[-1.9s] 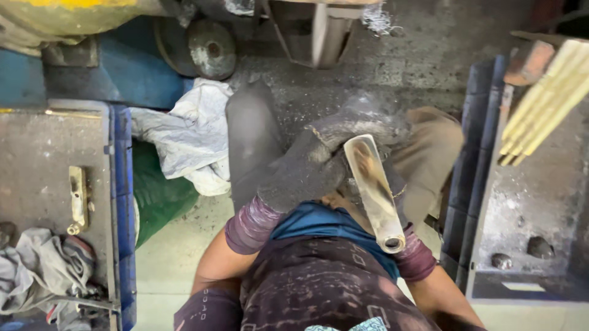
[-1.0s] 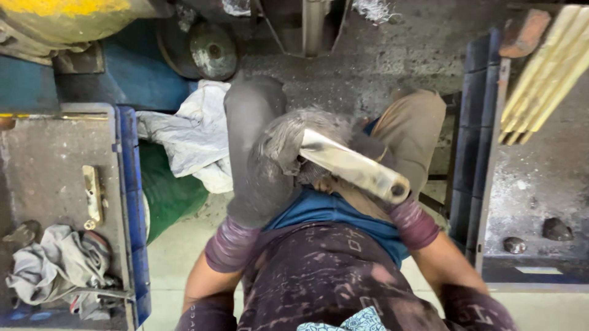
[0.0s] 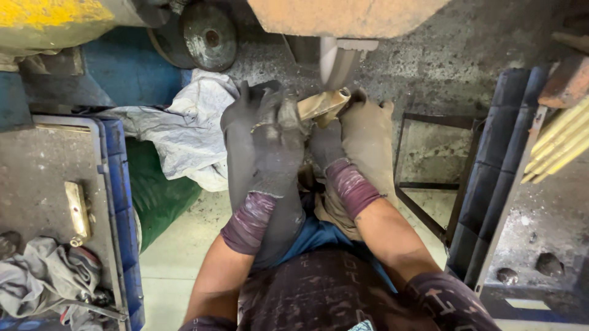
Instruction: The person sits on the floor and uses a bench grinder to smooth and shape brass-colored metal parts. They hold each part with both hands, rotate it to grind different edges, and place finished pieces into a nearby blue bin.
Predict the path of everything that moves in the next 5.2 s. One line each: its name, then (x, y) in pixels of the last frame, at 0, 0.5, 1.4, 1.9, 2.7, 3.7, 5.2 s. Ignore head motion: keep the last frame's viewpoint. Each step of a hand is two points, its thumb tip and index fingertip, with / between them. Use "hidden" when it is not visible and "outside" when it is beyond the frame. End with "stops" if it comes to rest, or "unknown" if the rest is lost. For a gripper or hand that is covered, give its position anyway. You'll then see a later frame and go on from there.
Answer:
L-shaped brass crank: (322, 105) (333, 99) (336, 89) (343, 90) (349, 80) (397, 273) (337, 104)
left hand: (295, 116)/(281, 91) (302, 120)/(296, 96) (296, 113)/(280, 87) (301, 97)/(282, 78) (289, 82)/(284, 70) (369, 227)/(401, 214) (273, 109)/(270, 97)
right hand: (314, 125)/(311, 121) (315, 121)/(317, 119) (316, 115)/(322, 117) (319, 118)/(327, 120) (322, 113)/(330, 115) (362, 250)/(382, 238) (320, 130)/(326, 127)

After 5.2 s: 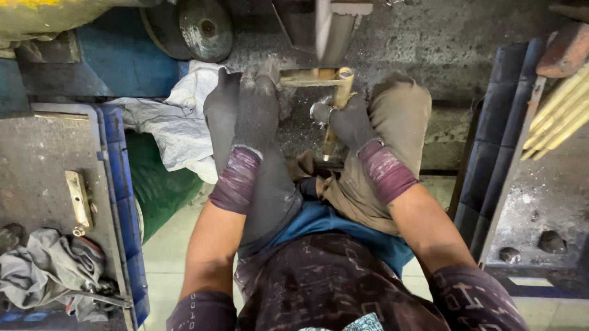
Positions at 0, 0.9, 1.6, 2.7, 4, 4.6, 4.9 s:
L-shaped brass crank: (333, 80) (337, 81) (419, 127) (106, 174) (111, 169) stops
left hand: (269, 91)/(266, 80) (268, 62)/(284, 60) (301, 205)/(266, 152) (104, 227)/(87, 223) (205, 190)/(232, 166) (424, 193)/(442, 176) (439, 168)/(456, 160)
right hand: (317, 108)/(323, 107) (318, 101)/(327, 103) (337, 163)/(329, 151) (376, 190)/(365, 188) (386, 166)/(409, 133) (468, 243)/(511, 204) (526, 250)/(569, 226)

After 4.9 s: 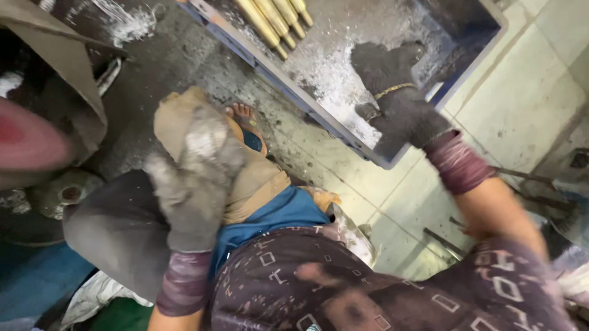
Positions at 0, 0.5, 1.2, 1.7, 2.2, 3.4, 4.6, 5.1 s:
L-shaped brass crank: (300, 9) (300, 9) (300, 9) (300, 9) (300, 9) (300, 9) (300, 9) outside
reddish-brown polishing compound block: outside outside outside outside (131, 50) outside outside outside
left hand: (163, 173)/(206, 130) (157, 160)/(216, 121) (338, 94)/(348, 74) (211, 150)/(202, 125) (135, 203)/(134, 186) (138, 173)/(131, 156) (163, 233)/(146, 213) (136, 224)/(137, 206)
right hand: (350, 116)/(350, 68) (366, 120)/(359, 105) (372, 106)/(351, 89) outside (127, 65)/(158, 73) outside (227, 140)/(203, 130) outside

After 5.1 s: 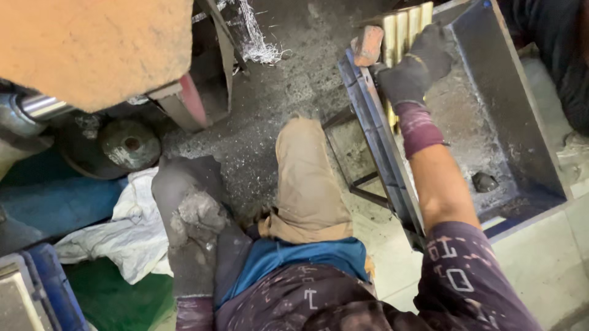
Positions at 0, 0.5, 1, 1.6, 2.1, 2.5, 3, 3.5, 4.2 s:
L-shaped brass crank: (426, 26) (426, 34) (572, 79) (327, 213) (252, 289) (233, 291) (205, 300) (172, 233) (158, 210)
left hand: (175, 222)/(183, 207) (185, 213)/(190, 199) (207, 226)/(205, 207) (277, 257)/(275, 236) outside/(218, 319) outside/(185, 330) (220, 298)/(199, 299) (166, 244)/(161, 225) (144, 202)/(161, 201)
right hand: (383, 63)/(422, 32) (388, 49)/(410, 22) (522, 73)/(539, 70) (307, 243)/(300, 223) (316, 276)/(298, 244) (298, 250)/(298, 241) (264, 298)/(250, 286) (217, 211)/(206, 205) (195, 193)/(202, 194)

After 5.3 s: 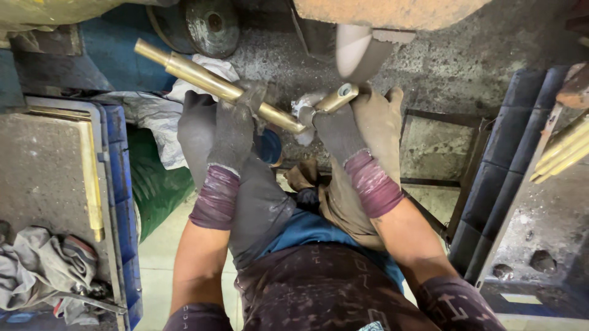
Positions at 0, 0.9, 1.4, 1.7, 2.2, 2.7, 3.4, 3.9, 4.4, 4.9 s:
L-shaped brass crank: (253, 105) (250, 101) (259, 189) (262, 280) (268, 202) (280, 110) (308, 100) (321, 102) (325, 103) (327, 95)
left hand: (257, 91)/(265, 82) (258, 99)/(261, 93) (271, 195)/(275, 172) (302, 236)/(313, 215) (257, 196)/(287, 182) (293, 135)/(297, 112) (305, 94)/(304, 65) (307, 73)/(304, 54) (313, 61)/(302, 45) (311, 54)/(308, 51)
right hand: (302, 115)/(301, 115) (305, 110)/(299, 110) (334, 176)/(319, 163) (370, 194)/(348, 183) (359, 129)/(336, 124) (348, 102)/(326, 97) (333, 99)/(326, 91) (346, 96)/(333, 85) (344, 102)/(336, 92) (326, 114)/(334, 97)

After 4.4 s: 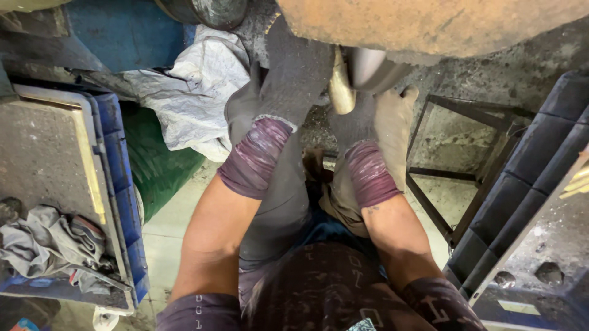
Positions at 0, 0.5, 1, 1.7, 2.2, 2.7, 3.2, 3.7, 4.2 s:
L-shaped brass crank: (340, 85) (341, 76) (270, 222) (373, 280) (297, 230) (288, 171) (301, 75) (305, 61) (339, 64)
left hand: (327, 36)/(315, 16) (326, 26)/(322, 22) (300, 242)/(306, 225) (371, 299)/(382, 283) (329, 250)/(329, 227) (330, 155)/(331, 138) (332, 85)/(328, 67) (326, 71)/(326, 51) (348, 50)/(345, 30)
right hand: (361, 83)/(353, 70) (339, 97)/(350, 78) (380, 230)/(384, 206) (423, 319)/(421, 295) (423, 267)/(419, 264) (428, 207)/(419, 185) (426, 136)/(427, 124) (409, 123)/(402, 109) (416, 123)/(432, 106)

